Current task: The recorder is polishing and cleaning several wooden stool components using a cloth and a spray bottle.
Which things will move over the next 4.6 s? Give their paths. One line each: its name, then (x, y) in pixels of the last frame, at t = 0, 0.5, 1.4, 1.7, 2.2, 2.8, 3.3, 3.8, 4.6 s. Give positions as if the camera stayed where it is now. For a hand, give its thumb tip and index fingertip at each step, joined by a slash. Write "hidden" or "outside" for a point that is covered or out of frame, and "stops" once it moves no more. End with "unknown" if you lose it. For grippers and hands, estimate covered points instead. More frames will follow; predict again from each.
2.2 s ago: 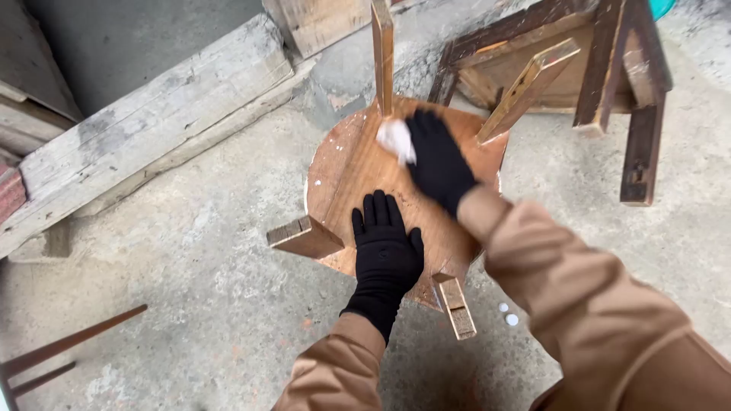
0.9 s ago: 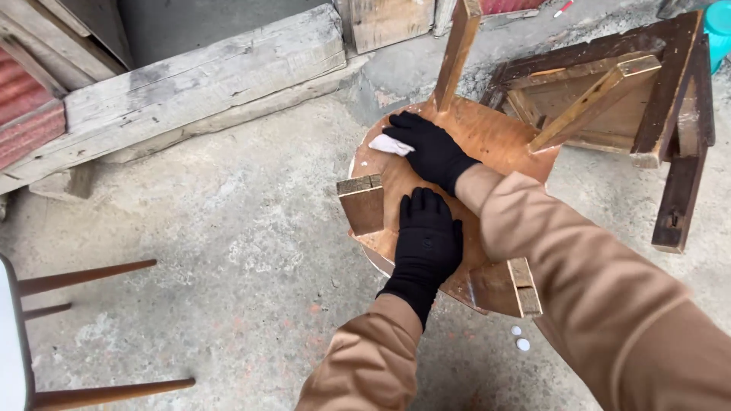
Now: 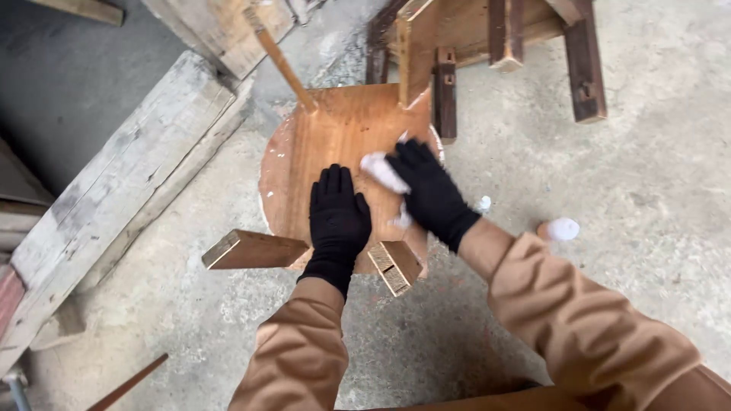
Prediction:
pale pink cloth: (384, 174) (384, 196) (332, 115) (368, 198) (357, 191) (317, 184) (392, 204) (625, 216) (543, 216)
left hand: (360, 195)/(344, 170) (362, 191)/(341, 166) (364, 187)/(329, 164) (356, 192)/(326, 170) (348, 199)/(324, 176) (351, 257)/(345, 272) (372, 290)/(375, 300) (523, 257)/(482, 245) (546, 265)/(541, 263)
right hand: (411, 188)/(391, 157) (401, 218)/(385, 180) (339, 123)/(340, 86) (374, 201)/(357, 178) (367, 193)/(341, 167) (331, 172)/(303, 157) (412, 195)/(384, 182) (630, 216)/(620, 210) (552, 212)/(535, 210)

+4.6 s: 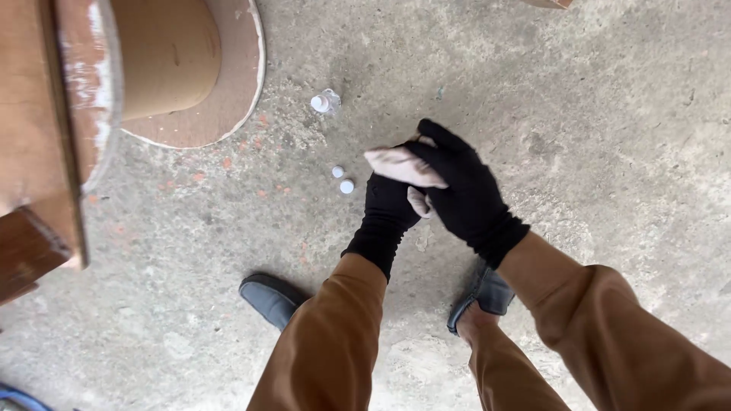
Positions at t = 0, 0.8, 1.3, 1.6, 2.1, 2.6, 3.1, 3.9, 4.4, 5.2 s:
pale pink cloth: (405, 169) (408, 150) (358, 138) (336, 146) hidden hidden hidden hidden hidden hidden
small clear spray bottle with white nozzle: (324, 103) (324, 103) (324, 103) (265, 156) hidden hidden hidden hidden hidden hidden
white plastic bottle of orange polish: hidden (316, 168) (307, 254) stops
left hand: (432, 196)/(430, 189) (373, 164)/(350, 138) (327, 157)/(273, 132) (293, 163)/(269, 146) unknown
right hand: (416, 169)/(404, 151) (412, 162)/(412, 136) (364, 146)/(365, 115) (341, 168)/(344, 129) unknown

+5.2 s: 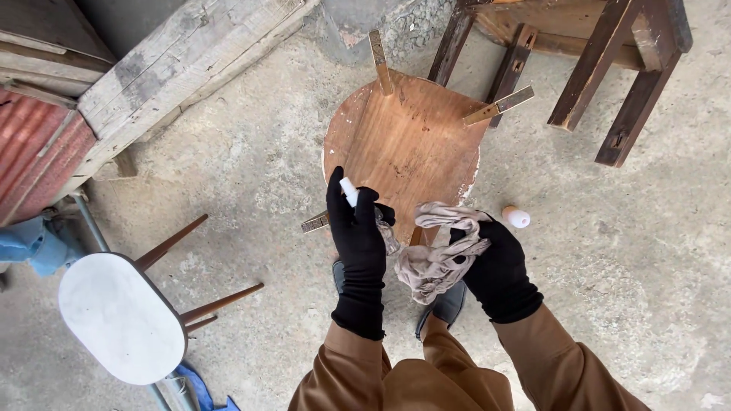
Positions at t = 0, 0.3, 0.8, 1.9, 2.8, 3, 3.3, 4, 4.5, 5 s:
pale pink cloth: (440, 249) (469, 270) (436, 254) (467, 268) (513, 259) (505, 258) (497, 266) (509, 256) (505, 251) (496, 263)
small clear spray bottle with white nozzle: (361, 205) (367, 189) (385, 211) hidden hidden hidden (381, 226) (387, 247) (391, 259) (389, 265)
left hand: (369, 194)/(343, 170) (380, 188)/(363, 165) (400, 198)/(377, 180) (376, 207)/(388, 242) (368, 190)/(377, 209) (381, 201)/(384, 216) (387, 205)/(389, 213) (371, 226)/(376, 233) (368, 244)/(391, 248) (358, 244)/(376, 251)
right hand: (462, 238)/(450, 227) (506, 250)/(484, 242) (432, 277)/(426, 245) (471, 264)/(470, 245) (511, 255)/(507, 239) (501, 251)/(498, 239) (496, 261)/(493, 246) (505, 251)/(502, 236) (501, 248)/(494, 233) (490, 260)/(483, 244)

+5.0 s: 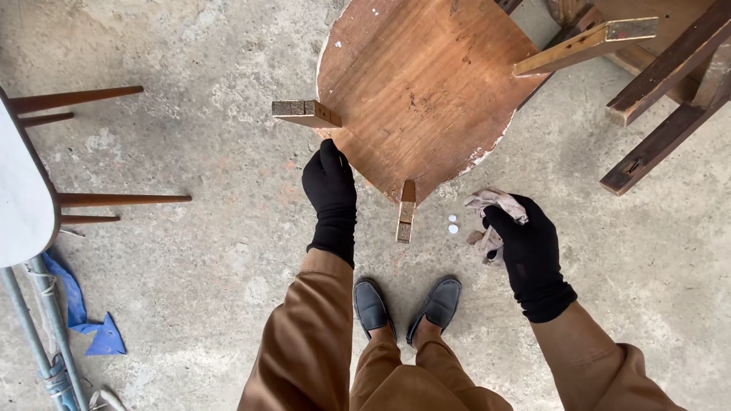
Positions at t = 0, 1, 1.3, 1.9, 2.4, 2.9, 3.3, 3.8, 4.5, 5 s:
pale pink cloth: (493, 219) (489, 212) (494, 213) (503, 206) (432, 133) (394, 55) (408, 57) (450, 81) (535, 205) (397, 71)
small clear spray bottle with white nozzle: (366, 169) (359, 176) (358, 167) (353, 160) (396, 108) (409, 113) (446, 112) (509, 122) (611, 115) (589, 108)
left hand: (327, 141)/(345, 164) (312, 143)/(369, 169) (330, 127)/(362, 159) (310, 122)/(351, 148) (407, 119)/(408, 90) (428, 144)/(420, 100) (433, 130)/(427, 78) (506, 170)/(492, 95) (550, 181)/(550, 181) (419, 115)/(413, 100)
right hand: (489, 212)/(486, 192) (493, 204)/(487, 189) (496, 207)/(496, 188) (500, 202)/(497, 182) (420, 141)/(420, 109) (401, 114)/(411, 68) (426, 119)/(435, 93) (539, 97)/(565, 39) (579, 123)/(647, 64) (559, 120)/(606, 63)

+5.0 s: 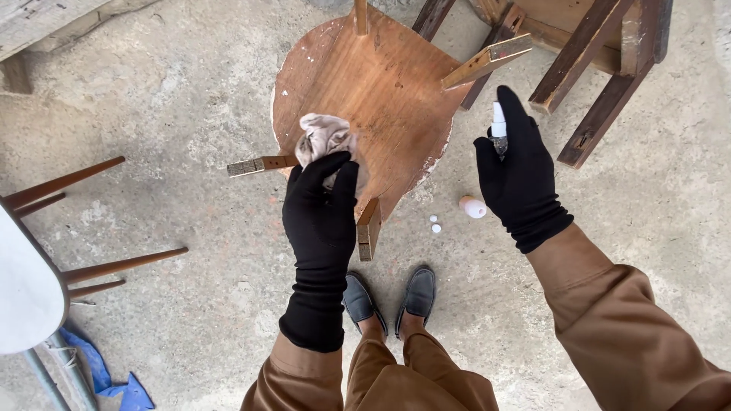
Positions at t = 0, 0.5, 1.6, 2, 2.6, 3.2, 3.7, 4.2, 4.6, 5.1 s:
light brown wooden stool: (375, 108) (375, 108) (375, 108) (380, 142) (353, 148) stops
pale pink cloth: (326, 142) (302, 172) (273, 188) (256, 150) (262, 176) (286, 179) (286, 170) (285, 169) (282, 170) (287, 181)
small clear spray bottle with white nozzle: (499, 130) (469, 130) (459, 130) (426, 143) (444, 174) (460, 166) (408, 198) (412, 198) (408, 195) (405, 197)
left hand: (353, 172)/(346, 160) (327, 193)/(318, 182) (295, 198)/(279, 193) (318, 179)/(270, 156) (312, 197)/(286, 195) (325, 195)/(301, 203) (325, 188)/(302, 195) (323, 189)/(301, 195) (319, 190)/(300, 196) (325, 196)/(302, 204)
right hand: (479, 143)/(501, 93) (457, 144)/(473, 93) (443, 132)/(463, 105) (408, 148)/(425, 116) (424, 178)/(451, 148) (444, 166)/(469, 144) (395, 199)/(406, 182) stops

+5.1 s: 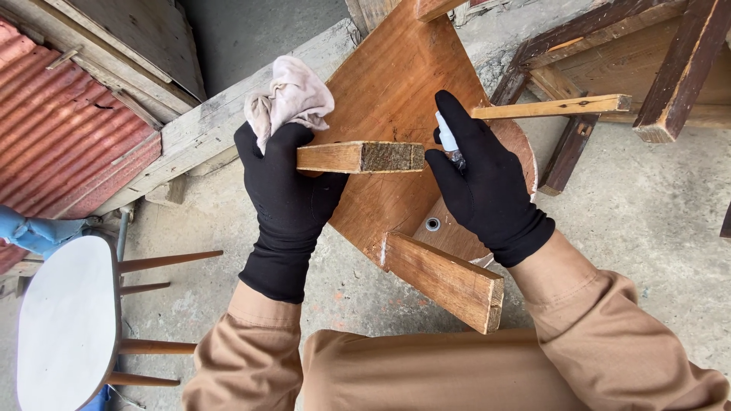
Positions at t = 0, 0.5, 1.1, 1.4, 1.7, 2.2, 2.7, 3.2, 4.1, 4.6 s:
light brown wooden stool: (394, 135) (400, 121) (410, 114) (411, 116) (418, 114) (417, 113) (413, 116) (415, 115) (414, 117) (410, 118)
pale pink cloth: (289, 99) (296, 114) (314, 131) (311, 138) (316, 142) (319, 146) stops
small clear spray bottle with white nozzle: (450, 144) (497, 124) (500, 129) (497, 129) (510, 120) (509, 122) (512, 125) (510, 122) (459, 157) (446, 170)
left hand: (344, 155)/(304, 132) (349, 163)/(313, 144) (356, 174)/(328, 153) (355, 178)/(336, 160) (348, 188)/(336, 170) (356, 184)/(343, 170) (357, 185)/(348, 173) (360, 186)/(350, 177) (356, 188)/(348, 175) (352, 188)/(347, 173)
right hand: (433, 155)/(443, 101) (475, 113)/(490, 90) (516, 81)/(492, 115) (515, 85)/(490, 117) (541, 67)/(506, 110) (536, 74)/(503, 109) (538, 79)/(508, 109) (539, 73)/(502, 110) (463, 104)/(452, 146) (443, 127)/(435, 167)

